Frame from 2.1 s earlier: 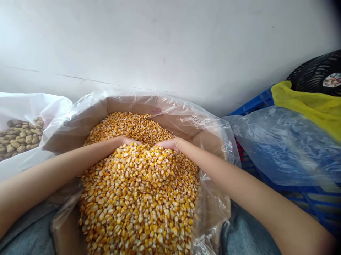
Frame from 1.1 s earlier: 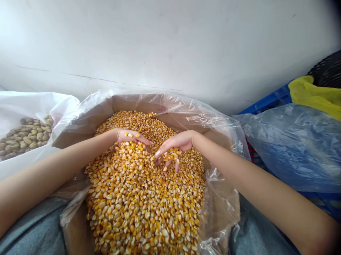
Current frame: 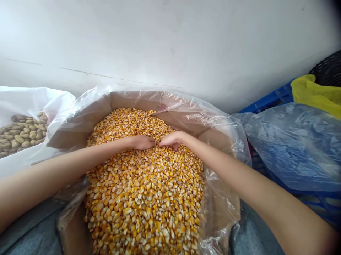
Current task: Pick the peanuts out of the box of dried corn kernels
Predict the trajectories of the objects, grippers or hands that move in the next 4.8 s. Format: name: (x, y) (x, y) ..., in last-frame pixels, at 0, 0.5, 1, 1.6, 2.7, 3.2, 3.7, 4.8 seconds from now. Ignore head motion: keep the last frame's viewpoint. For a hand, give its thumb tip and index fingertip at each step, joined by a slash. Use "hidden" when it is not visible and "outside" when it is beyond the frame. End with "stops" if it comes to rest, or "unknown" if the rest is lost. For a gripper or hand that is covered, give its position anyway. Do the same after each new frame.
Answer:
peanuts in the shell: hidden hidden (126, 177) (126, 177) hidden hidden (140, 126) hidden
peanuts in the shell: hidden (169, 159) (175, 161) (172, 174) hidden hidden (162, 128) hidden
left hand: (157, 143)/(156, 143) (158, 149)/(154, 160) unknown
right hand: (159, 147)/(161, 147) (157, 158)/(157, 166) (155, 163)/(157, 171) (156, 159)/(153, 164) (171, 155)/(171, 154) (162, 141)/(165, 139) (161, 120)/(160, 127) (168, 143)/(156, 138)

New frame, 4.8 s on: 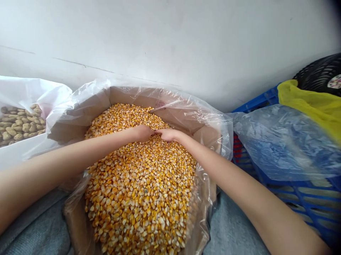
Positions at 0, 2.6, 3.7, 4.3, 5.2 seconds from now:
peanuts in the shell: hidden hidden hidden (171, 136) (178, 132)
left hand: (148, 136)/(155, 135) (136, 173)/(148, 174) (149, 135)/(148, 137) (153, 128)/(150, 131) (137, 128)/(146, 128)
right hand: (165, 139)/(153, 135) (181, 158)/(163, 153) (167, 132)/(168, 137) (164, 127)/(164, 134) (172, 130)/(166, 118)

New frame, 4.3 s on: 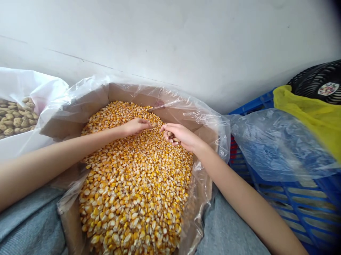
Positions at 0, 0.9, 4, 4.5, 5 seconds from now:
peanuts in the shell: (170, 135) (178, 132) hidden hidden hidden
left hand: (152, 127)/(149, 130) (136, 127)/(145, 127) unknown
right hand: (163, 126)/(163, 133) (172, 129)/(165, 117) (171, 154)/(158, 156) (172, 149)/(153, 147) (172, 139)/(157, 133)

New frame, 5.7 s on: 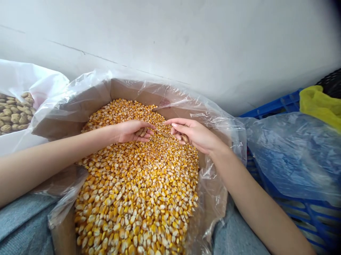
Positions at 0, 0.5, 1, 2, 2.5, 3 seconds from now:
peanuts in the shell: (141, 132) (139, 126) (136, 124) (143, 127) (138, 118) hidden
peanuts in the shell: (182, 137) (172, 132) (163, 128) hidden hidden hidden
left hand: (152, 128)/(157, 129) (148, 120)/(151, 122) (145, 117)/(151, 120) (147, 116)/(152, 123) (143, 106)/(145, 113) unknown
right hand: (174, 128)/(166, 126) (164, 136)/(166, 135) (159, 123)/(158, 129) (146, 112)/(139, 117) (156, 102)/(147, 103) (153, 104)/(148, 111)

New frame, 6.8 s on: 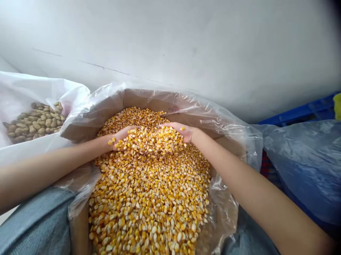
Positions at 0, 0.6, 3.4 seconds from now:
right hand: (161, 128)/(156, 136) (166, 122)/(166, 126) unknown

